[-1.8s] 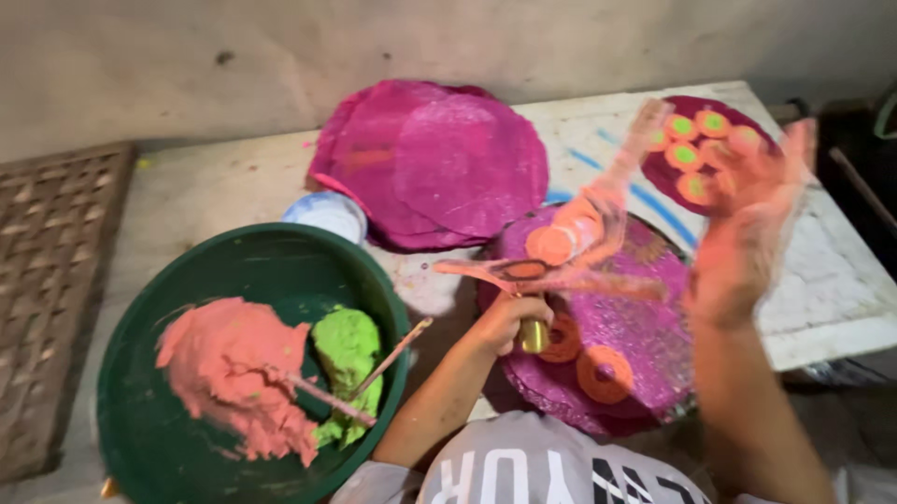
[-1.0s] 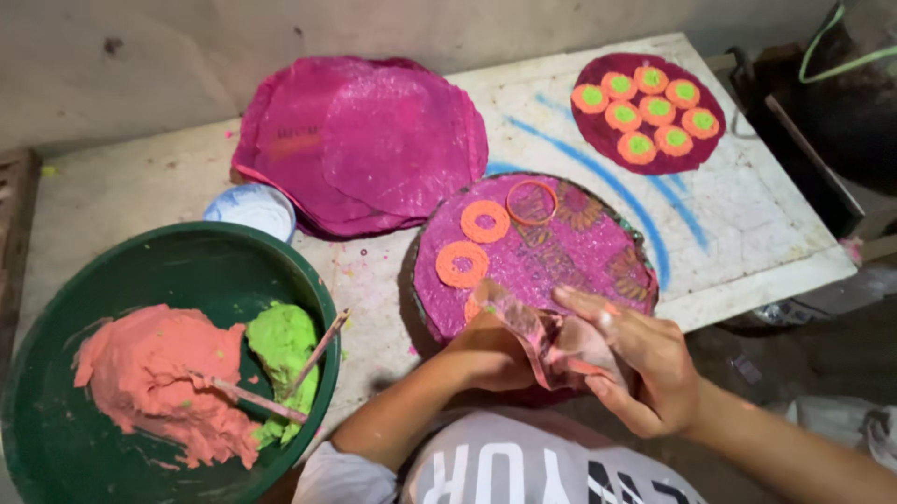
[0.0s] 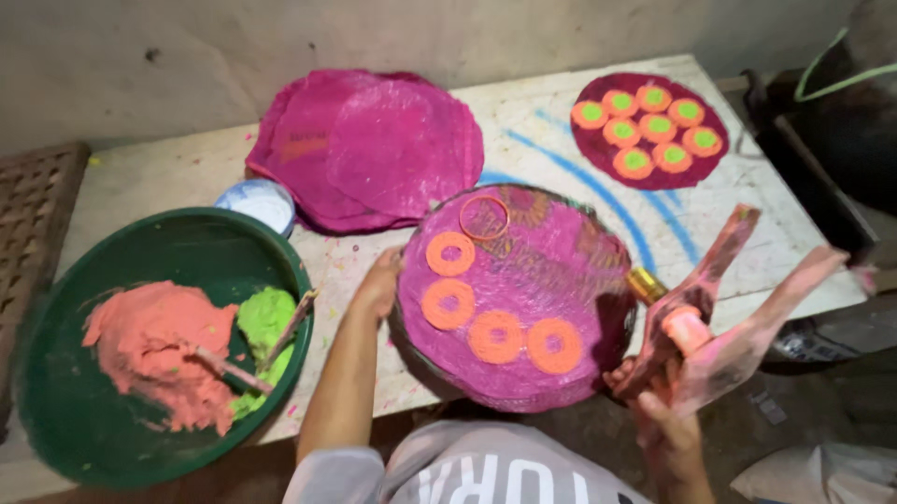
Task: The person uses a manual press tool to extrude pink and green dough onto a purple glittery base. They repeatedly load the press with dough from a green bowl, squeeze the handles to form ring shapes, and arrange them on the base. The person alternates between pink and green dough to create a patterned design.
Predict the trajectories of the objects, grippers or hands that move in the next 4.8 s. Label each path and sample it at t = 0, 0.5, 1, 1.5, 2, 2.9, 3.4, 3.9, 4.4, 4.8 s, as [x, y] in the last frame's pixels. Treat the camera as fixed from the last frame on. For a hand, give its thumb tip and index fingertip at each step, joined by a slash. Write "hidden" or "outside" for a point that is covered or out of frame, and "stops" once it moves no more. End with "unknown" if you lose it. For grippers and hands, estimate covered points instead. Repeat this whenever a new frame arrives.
wooden dough press with brass barrel: [694, 329] [656, 279] [509, 306] [475, 230] [453, 233] [548, 257] [627, 241] [575, 254] [495, 201] [512, 195]
thin orange ring mold: [484, 217] [484, 217] [484, 217] [484, 217] [484, 217] [484, 217] [456, 240] [466, 215] stops
left hand: [410, 258]/[412, 247] [436, 357]/[415, 329] [370, 207]/[436, 183] [357, 183]/[375, 158] [345, 179]/[369, 172] [411, 207]/[433, 182] [458, 277]/[461, 209] [452, 164]/[493, 139] [389, 136]/[415, 146] [420, 131]/[437, 144]
right hand: [646, 400]/[657, 343] [622, 354]/[622, 297] [574, 342]/[534, 344] [538, 238]/[523, 269] [492, 240]/[493, 270] [596, 272]/[581, 303] [667, 274]/[615, 249] [628, 281]/[585, 310] [530, 211]/[545, 253] [539, 201]/[558, 235]

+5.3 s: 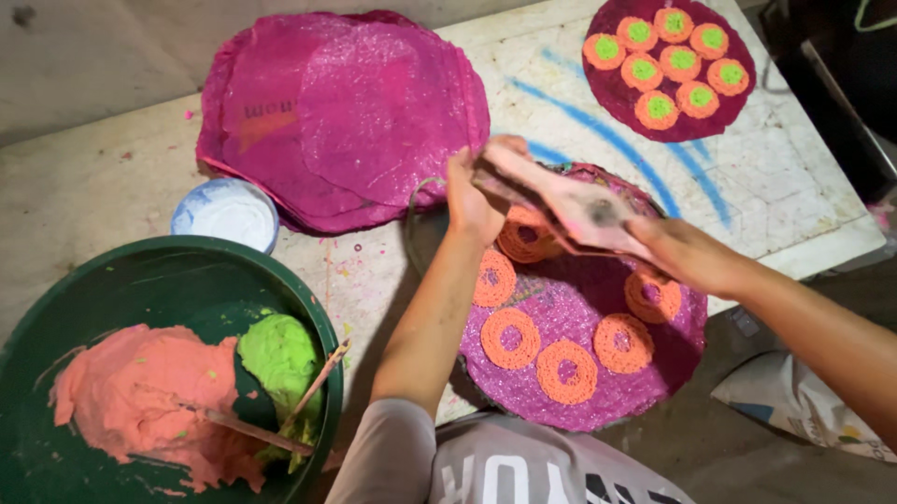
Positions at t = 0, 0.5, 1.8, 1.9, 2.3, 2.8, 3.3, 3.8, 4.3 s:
wooden dough press with brass barrel: [589, 214] [714, 230] [601, 285] [598, 271] [563, 273] [563, 260] [677, 273] [730, 317] [779, 337]
thin orange ring mold: [528, 234] [523, 237] [548, 290] [550, 294] [550, 294] [550, 294] [550, 296] [548, 298] [597, 252]
left hand: [469, 150]/[496, 160] [529, 267]/[517, 200] [471, 176]/[524, 193] [466, 177]/[506, 202] [439, 195]/[472, 216] [443, 176]/[475, 200] [555, 292]/[530, 237] [558, 330]/[528, 264] [592, 287]/[590, 235]
right hand: [637, 220]/[643, 267] [771, 278]/[682, 254] [651, 295]/[625, 331] [645, 280]/[627, 319] [610, 279]/[627, 322] [610, 275]/[605, 287] [734, 312]/[701, 345] [762, 386]/[693, 384] [801, 407]/[723, 392]

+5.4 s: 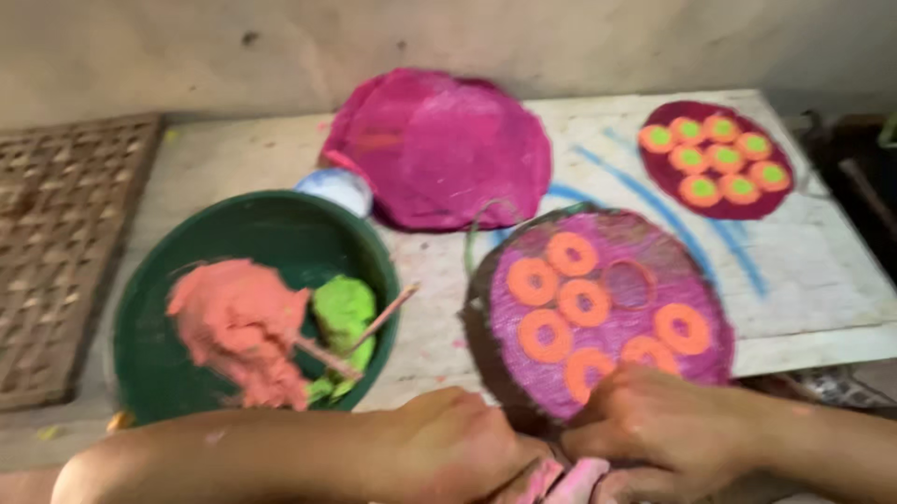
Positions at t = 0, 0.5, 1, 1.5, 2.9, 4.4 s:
wooden dough press with brass barrel: [563, 480] [206, 396] [215, 391] [214, 386] [121, 347] [85, 331]
flat wooden spatula coated in pink dough: [325, 357] [325, 357] hidden hidden [307, 396] [100, 320]
left hand: [530, 485]/[526, 486] [174, 432]/[202, 402] [207, 445]/[230, 415] [196, 442]/[224, 398] [161, 363]/[149, 345] [106, 316]/[77, 284]
right hand: outside/[606, 454] [377, 348]/[383, 340] [220, 395]/[165, 418] [218, 424]/[153, 442] [340, 389]/[335, 391] [187, 349]/[194, 351]

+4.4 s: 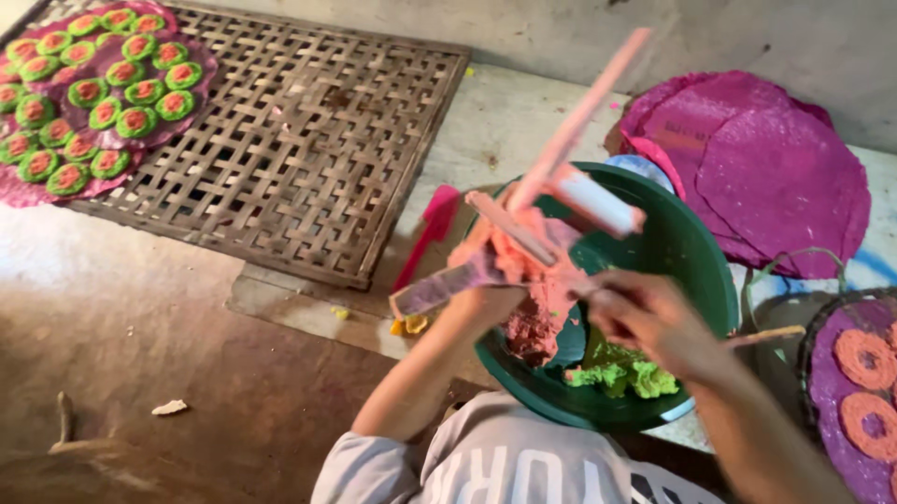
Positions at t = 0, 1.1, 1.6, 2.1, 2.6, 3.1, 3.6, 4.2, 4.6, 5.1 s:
wooden dough press with brass barrel: [507, 249] [484, 216] [508, 265] [509, 267] [473, 222] [446, 196] [818, 389] outside outside outside
round purple glittery base: [862, 399] [862, 399] [862, 399] [862, 399] [862, 399] [862, 399] [862, 399] [862, 399] outside [894, 376]
flat wooden spatula coated in pink dough: [533, 245] [527, 271] [555, 277] [544, 286] [520, 277] [541, 313] [549, 338] stops
left hand: [529, 242]/[519, 205] [495, 229]/[483, 194] [521, 291]/[523, 256] [518, 286]/[518, 233] [495, 239]/[478, 204] [469, 206]/[458, 181] [745, 433]/[771, 394] outside [864, 441]/[856, 382] [841, 301]/[829, 266]
right hand: [607, 301]/[596, 303] [571, 317]/[562, 287] [578, 311]/[556, 282] [562, 309]/[553, 289] [567, 320]/[557, 289] [577, 351]/[561, 314] outside outside outside outside

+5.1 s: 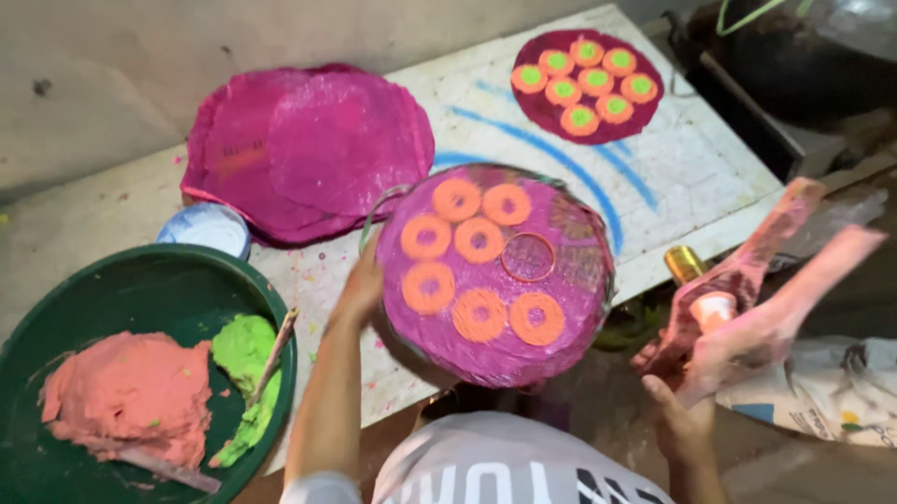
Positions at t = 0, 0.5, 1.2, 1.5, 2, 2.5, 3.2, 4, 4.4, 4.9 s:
wooden dough press with brass barrel: [729, 319] [700, 330] [541, 304] [531, 245] [494, 244] [497, 225] [640, 179] [709, 219] [597, 242] [571, 254]
thin orange ring mold: [528, 258] [502, 276] [491, 276] [486, 276] [486, 276] [486, 276] [495, 269] [563, 282] stops
left hand: [403, 253]/[391, 225] [468, 292]/[487, 279] [406, 206]/[479, 177] [413, 218]/[422, 198] [376, 224]/[389, 220] [385, 192]/[399, 192] [518, 294]/[463, 234] [584, 314]/[530, 243] [452, 184]/[499, 183] [439, 220]/[468, 233]
right hand: [646, 382]/[669, 338] [625, 394]/[653, 353] [603, 315]/[559, 357] [592, 238]/[581, 289] [540, 238]/[567, 285] [538, 228]/[561, 263] [710, 184]/[649, 231] [789, 238]/[699, 270] [648, 240]/[653, 294] [608, 249]/[654, 295]

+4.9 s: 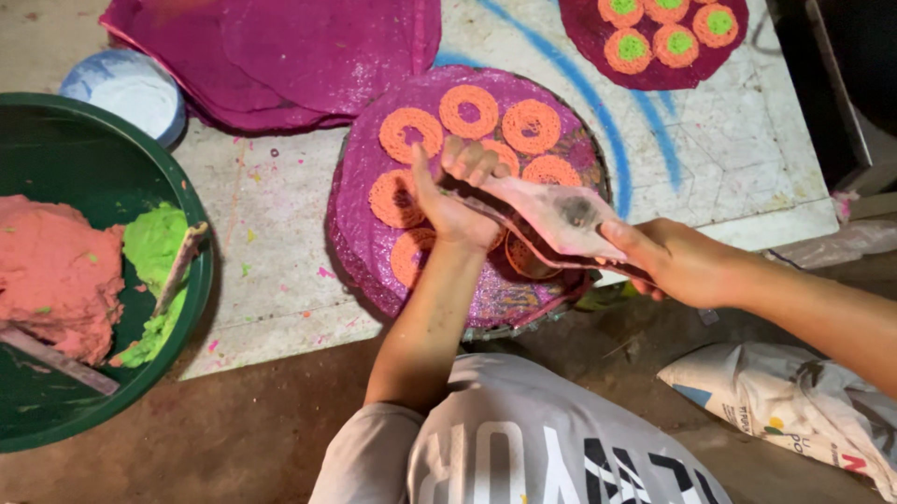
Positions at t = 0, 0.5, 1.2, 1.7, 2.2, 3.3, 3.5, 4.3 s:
wooden dough press with brass barrel: [561, 221] [547, 211] [754, 206] [773, 264] [664, 243] outside outside outside
thin orange ring mold: [537, 248] [537, 248] [548, 256] [504, 304] [503, 314] [413, 337] [399, 341] [399, 341]
flat wooden spatula coated in pink dough: [63, 361] [63, 361] [63, 361] [63, 361] [63, 361] [63, 361] [54, 361] [10, 362]
left hand: [413, 145]/[446, 169] [406, 130]/[437, 157] [567, 296]/[531, 211] [518, 344]/[471, 256] [538, 347]/[504, 260] outside outside outside
right hand: [606, 225]/[641, 285] [592, 221]/[594, 242] [836, 262]/[730, 266] [841, 311]/[736, 317] [690, 343]/[665, 314] outside outside [16, 369]/[17, 355]

